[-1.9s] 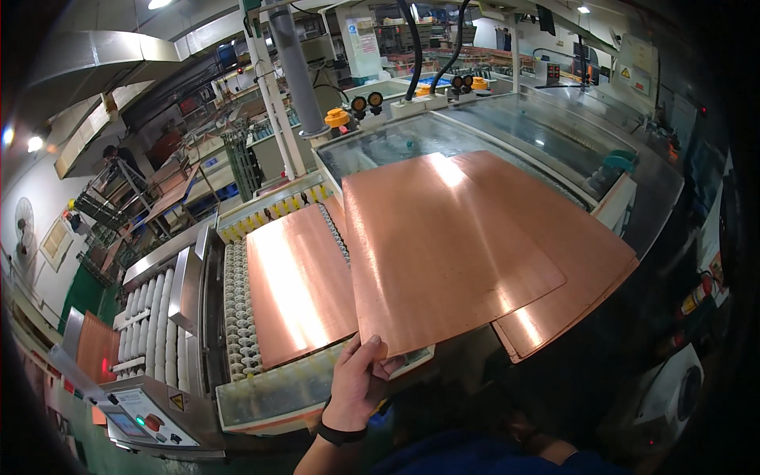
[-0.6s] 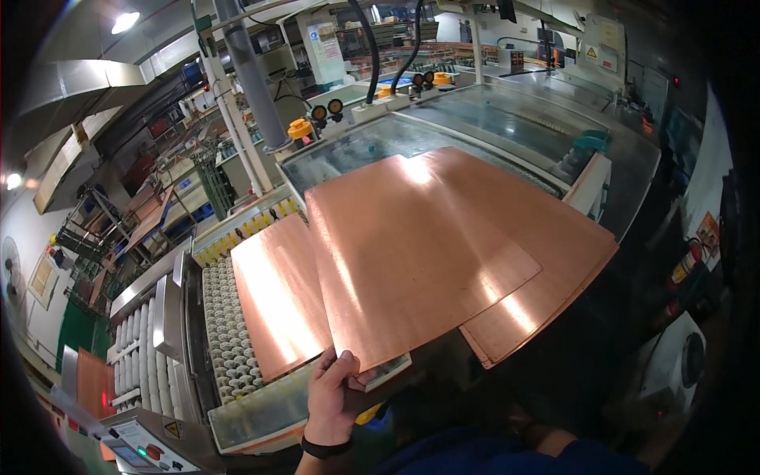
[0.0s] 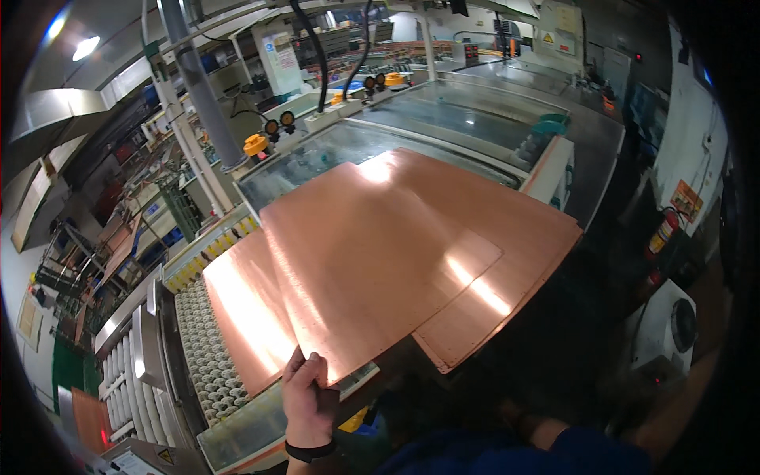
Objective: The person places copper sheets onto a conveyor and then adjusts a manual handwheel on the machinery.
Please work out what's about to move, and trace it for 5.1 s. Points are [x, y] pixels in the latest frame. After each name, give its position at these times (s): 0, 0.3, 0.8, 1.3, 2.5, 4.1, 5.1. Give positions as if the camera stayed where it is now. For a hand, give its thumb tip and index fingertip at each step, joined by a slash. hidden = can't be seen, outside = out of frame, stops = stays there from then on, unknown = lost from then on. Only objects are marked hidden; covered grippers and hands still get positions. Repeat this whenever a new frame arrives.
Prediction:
copper sheet: [366, 267] [376, 272] [382, 265] [367, 269] [226, 342] [244, 317] [244, 317]
copper sheet: [511, 232] [511, 232] [511, 232] [511, 232] [511, 232] [511, 232] [411, 254]
left hand: [313, 360]/[311, 351] [322, 358]/[320, 354] [333, 353]/[336, 343] [298, 356]/[298, 342] [206, 409]/[208, 411] [366, 356]/[333, 325] [312, 345]/[323, 330]
right hand: [492, 412]/[489, 407] [489, 404]/[484, 399] [493, 407]/[489, 392] [495, 407]/[490, 395] [480, 404]/[473, 402] [490, 418]/[488, 405] [495, 409]/[495, 409]

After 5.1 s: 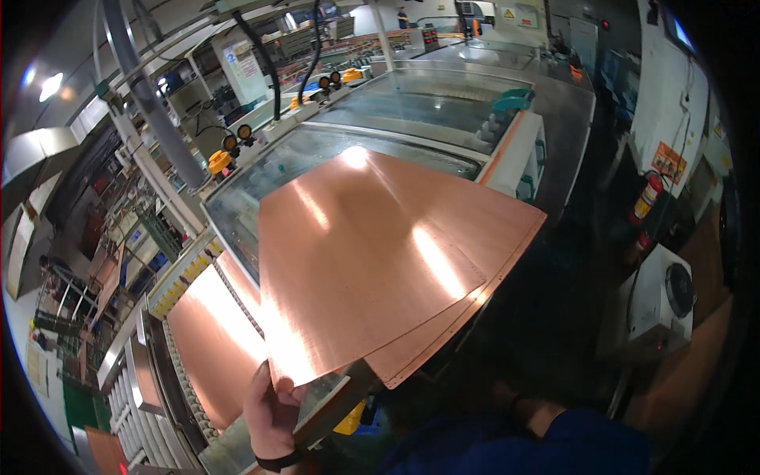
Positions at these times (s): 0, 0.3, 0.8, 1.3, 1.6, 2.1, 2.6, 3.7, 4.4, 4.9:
copper sheet: [354, 267] [336, 279] [311, 277] [306, 281] [305, 280] [305, 279] [303, 279] [297, 282] [301, 276] [228, 323]
left hand: [268, 371]/[277, 354] [254, 376]/[253, 351] [255, 381]/[258, 376] [261, 385]/[263, 381] [262, 385]/[263, 382] [265, 387]/[269, 375] [265, 386]/[265, 377] [257, 384]/[250, 378] [260, 373]/[256, 360] [191, 410]/[189, 395]
right hand: [483, 396]/[483, 396] [477, 391]/[475, 392] [471, 396]/[469, 383] [466, 400]/[458, 393] [468, 399]/[465, 392] [476, 399]/[480, 396] [481, 395]/[479, 388] [468, 407]/[465, 400] [472, 398]/[471, 390] [473, 405]/[470, 403]

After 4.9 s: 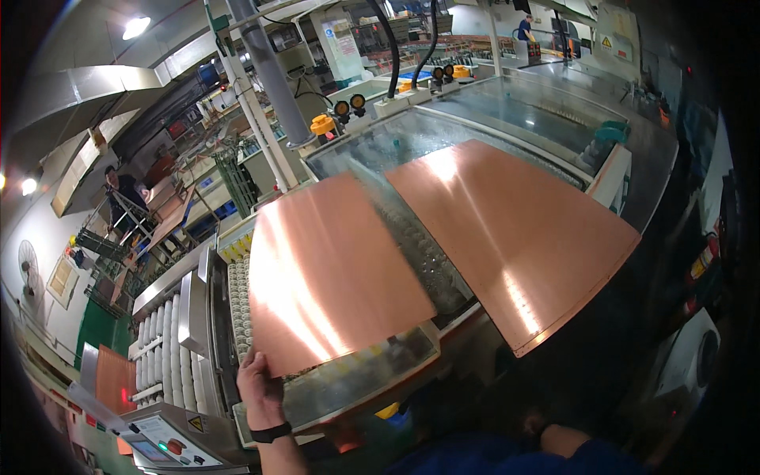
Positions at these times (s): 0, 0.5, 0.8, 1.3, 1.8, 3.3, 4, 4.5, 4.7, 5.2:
copper sheet: [332, 273] [278, 311] [274, 313] [274, 313] [283, 308] [337, 288] stops
copper sheet: [517, 232] [517, 232] [517, 232] [517, 232] [517, 232] [450, 258] [417, 252] [420, 250] [421, 249] [436, 242]
left hand: [262, 352]/[265, 336] [235, 382]/[240, 382] [239, 378]/[243, 386] [237, 376]/[243, 381] [256, 361]/[245, 356] [364, 341]/[371, 341] [370, 347]/[357, 361] [374, 345]/[365, 357] [383, 349]/[374, 353] [418, 334]/[410, 338]
right hand: [515, 418]/[512, 416] [498, 414]/[498, 410] [504, 410]/[503, 409] [514, 412]/[512, 416] [512, 417]/[511, 417] [524, 414]/[523, 417] [517, 423]/[514, 422] stops

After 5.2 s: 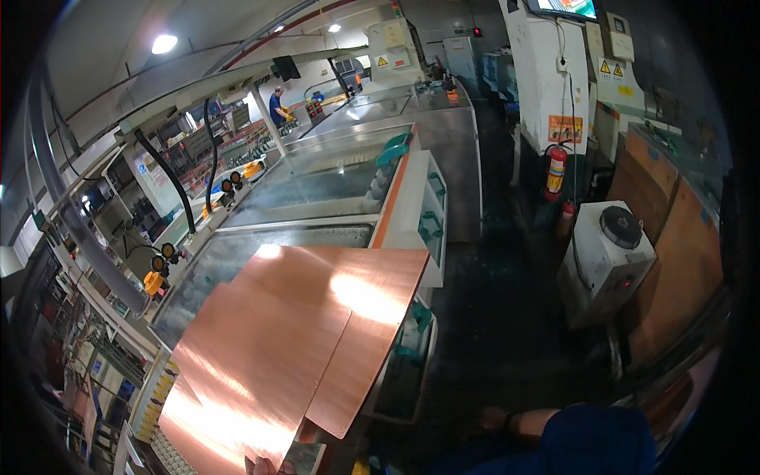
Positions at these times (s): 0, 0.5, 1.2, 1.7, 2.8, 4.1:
copper sheet: [255, 368] [248, 371] [220, 372] hidden hidden hidden
left hand: [261, 458]/[258, 463] [273, 471]/[245, 461] [429, 397]/[425, 395] [441, 272]/[441, 277] [463, 221]/[462, 228] [498, 233]/[497, 240]
right hand: [477, 421]/[480, 420] [469, 418]/[474, 416] [538, 244]/[535, 248] [541, 141]/[539, 143] [431, 87]/[428, 85] [428, 83]/[425, 83]

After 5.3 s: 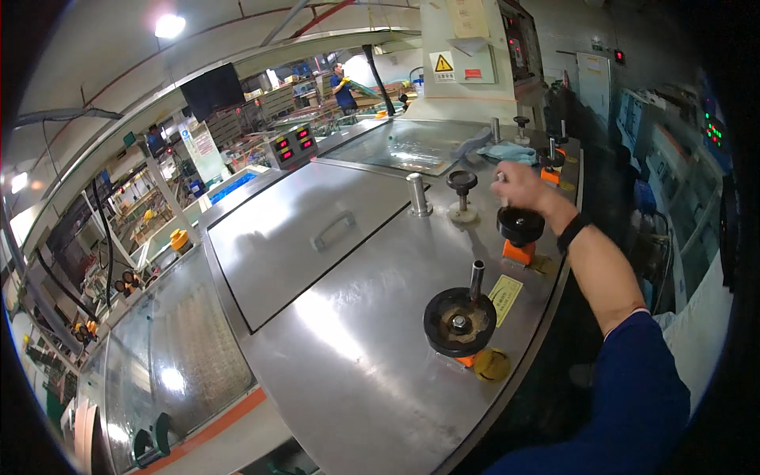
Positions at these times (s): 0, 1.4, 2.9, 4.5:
right hand: [497, 187]/[502, 180] [547, 137]/[551, 141] [556, 132]/[556, 130] [553, 128]/[555, 127]

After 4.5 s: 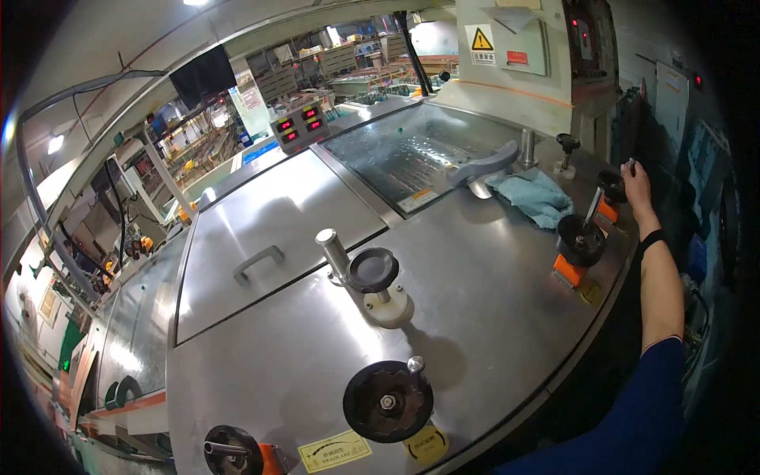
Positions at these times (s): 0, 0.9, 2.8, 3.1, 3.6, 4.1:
black handwheel with metal crank: [613, 186] [611, 186] [584, 284] stops
right hand: [625, 164]/[630, 162] [615, 179]/[622, 175] [364, 327]/[379, 327] [367, 312]/[376, 322] [334, 347]/[350, 324] [222, 438]/[219, 413]

